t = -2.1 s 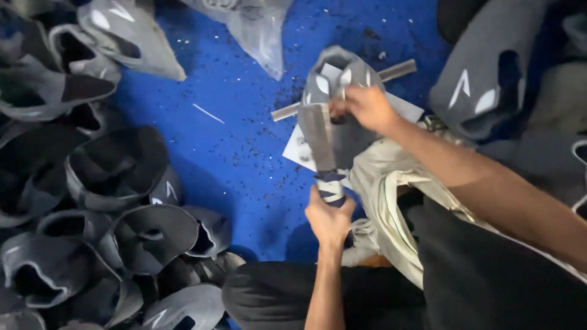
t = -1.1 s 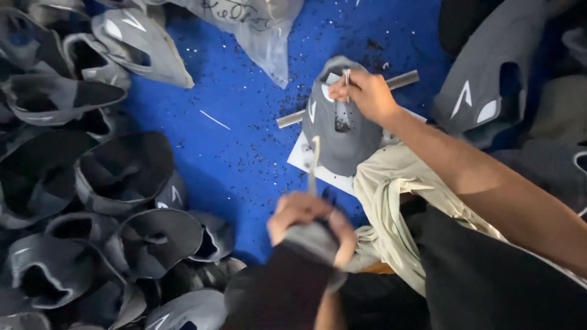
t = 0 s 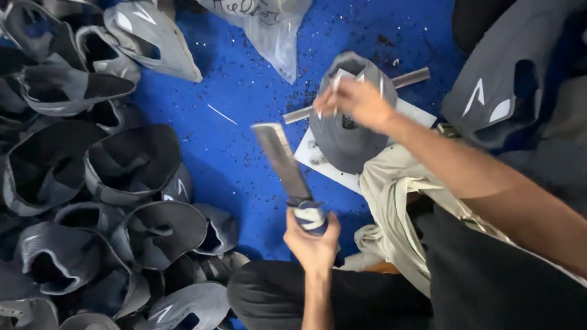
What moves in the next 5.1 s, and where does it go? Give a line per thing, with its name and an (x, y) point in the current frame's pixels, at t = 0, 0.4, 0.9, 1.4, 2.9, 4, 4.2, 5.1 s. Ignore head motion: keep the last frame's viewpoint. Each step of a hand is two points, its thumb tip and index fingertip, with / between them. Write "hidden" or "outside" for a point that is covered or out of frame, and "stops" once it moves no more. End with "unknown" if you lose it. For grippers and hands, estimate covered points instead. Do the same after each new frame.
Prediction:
flat metal bar with wrapped handle: (292, 179) (283, 292) (252, 190) (308, 161) (318, 149) (323, 244) stops
small metal hole punch: (334, 92) (330, 110) (333, 98) (337, 87) (347, 70) (374, 122) (379, 131) hidden
gray shoe upper with white logos: (503, 78) (503, 78) (503, 78) (503, 78) (503, 78) (412, 122) (335, 175) (337, 111)
left hand: (333, 211)/(316, 207) (317, 243)/(291, 248) (323, 218)/(296, 219) (337, 198)/(319, 192) (341, 197)/(320, 184) (260, 182)/(209, 161) (312, 169)/(276, 144) (337, 177)/(345, 141)
right hand: (330, 94)/(327, 94) (333, 117)/(325, 119) (329, 99)/(325, 103) (328, 92)/(325, 95) (343, 80)/(336, 75) (422, 130)/(409, 117) (392, 146)/(375, 131) (393, 138)/(363, 113)

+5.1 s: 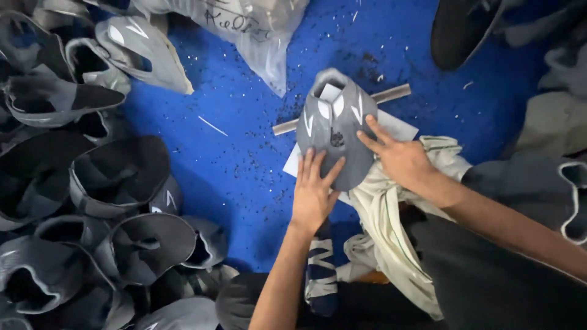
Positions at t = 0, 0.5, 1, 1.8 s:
long thin metal strip: (342, 109) (355, 106) (344, 124) (344, 124)
left hand: (335, 192)/(342, 158) (296, 134)/(287, 118) (325, 173)/(328, 134) (343, 201)/(346, 180)
right hand: (387, 155)/(359, 131) (418, 100)/(400, 85) (374, 128)/(353, 87) (372, 122)/(372, 121)

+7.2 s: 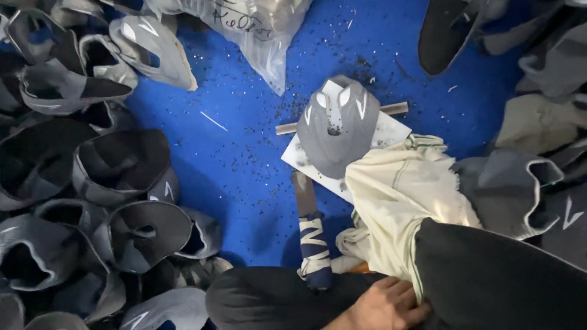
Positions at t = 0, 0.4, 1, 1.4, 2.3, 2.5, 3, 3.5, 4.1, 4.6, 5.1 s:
flat metal bar with wrapped handle: (311, 229) (311, 229) (311, 229) (311, 229) (311, 229) (311, 229) (314, 219) (317, 209) (317, 175) (295, 267) (234, 215)
small metal hole punch: hidden hidden hidden hidden (477, 145) (391, 101) (347, 109) (342, 114) (359, 83) (346, 114) (350, 96)
left hand: (411, 315)/(422, 298) (425, 320)/(441, 307) (435, 296)/(449, 285) (436, 295)/(445, 285) (423, 294)/(434, 284) (359, 265)/(354, 245) (332, 241)/(301, 219) (346, 250)/(313, 218) (342, 208)/(326, 202) (337, 200)/(317, 195) (344, 195)/(322, 192)
right hand: (568, 256)/(560, 254) (540, 256)/(534, 256) (465, 221)/(460, 223) (441, 219)/(437, 221) (474, 138)/(467, 142) (382, 102)/(381, 101) (341, 110)/(341, 109) (346, 117)/(341, 118) (350, 91)/(346, 97) (348, 116)/(339, 115) (347, 93)/(342, 97)

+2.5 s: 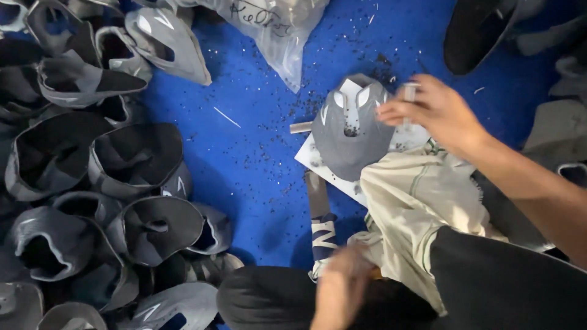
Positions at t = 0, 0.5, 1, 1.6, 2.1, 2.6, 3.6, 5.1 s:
flat metal bar with wrapped handle: (322, 225) (321, 219) (326, 211) (327, 176) (302, 271) (242, 215) (338, 166) (319, 157)
small metal hole punch: (408, 103) (360, 107) (355, 112) (374, 80) (359, 113) (364, 94) (384, 72) (333, 115)
left hand: (367, 270)/(362, 249) (339, 242)/(308, 219) (355, 256)/(321, 221) (351, 211)/(335, 204) (347, 206)/(327, 200) (354, 201)/(332, 197) (356, 196)/(339, 188) (340, 194)/(324, 190)
right hand: (399, 103)/(398, 102) (354, 108)/(354, 107) (358, 116)/(354, 117) (364, 89)/(360, 95) (360, 115)/(351, 114) (360, 91)/(355, 95) (375, 73)/(371, 72) (339, 119)/(331, 118)

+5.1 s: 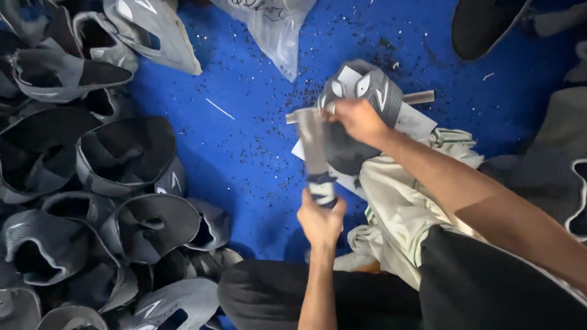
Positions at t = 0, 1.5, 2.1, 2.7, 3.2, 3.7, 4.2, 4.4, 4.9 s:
flat metal bar with wrapped handle: (316, 158) (211, 289) (317, 244) (335, 231) stops
small metal hole punch: (330, 110) (338, 73) (412, 59) (468, 29) (403, 152) hidden hidden hidden hidden
gray shoe upper with white logos: (358, 117) (358, 117) (358, 117) (141, 69) (81, 96) (19, 124) stops
gray shoe upper with white logos: (486, 26) hidden hidden outside (387, 150) (347, 130) (348, 115) (352, 122) (353, 124)
left hand: (338, 197)/(321, 192) (324, 225)/(296, 223) (325, 261)/(302, 250) (217, 138)/(213, 136) (359, 150)/(349, 129) (315, 124)/(322, 99) (324, 157)/(340, 135) (336, 167)/(344, 148) (347, 184)/(353, 159)
right hand: (337, 114)/(328, 113) (336, 73)/(331, 76) (406, 54)/(401, 53) (445, 39)/(473, 10) (423, 125)/(399, 113) (373, 153)/(354, 92) (389, 140)/(362, 109) (396, 157)/(371, 131) (394, 163)/(375, 139)

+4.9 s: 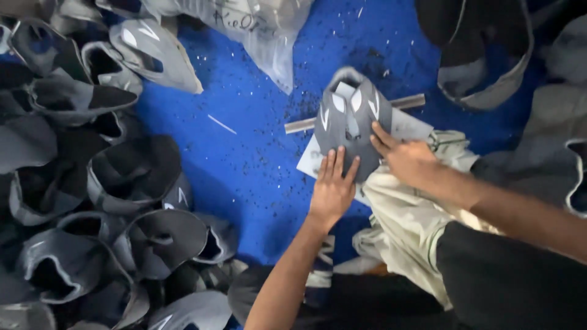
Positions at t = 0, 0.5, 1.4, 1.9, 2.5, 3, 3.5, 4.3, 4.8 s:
flat metal bar with wrapped handle: (322, 264) (330, 220) (313, 279) (307, 188) (325, 169) (342, 162) (238, 270) (298, 258) (303, 176)
small metal hole punch: hidden (378, 106) (362, 140) (362, 113) (365, 93) (358, 117) (356, 90) (354, 86) (344, 96)
left hand: (350, 184)/(354, 159) (348, 249)/(319, 216) (364, 216)/(335, 197) (358, 221)/(332, 215) (354, 203)/(337, 199) (359, 198)/(342, 192) (352, 218)/(319, 214) (344, 200)/(322, 195) (341, 210)/(323, 208)
right hand: (394, 162)/(374, 139) (370, 115)/(366, 114) (364, 135)/(350, 132) (358, 109)/(353, 115) (359, 97)/(353, 102) (361, 115)/(350, 115) (354, 94)/(346, 98) (353, 90)/(348, 92) (343, 99)/(341, 100)

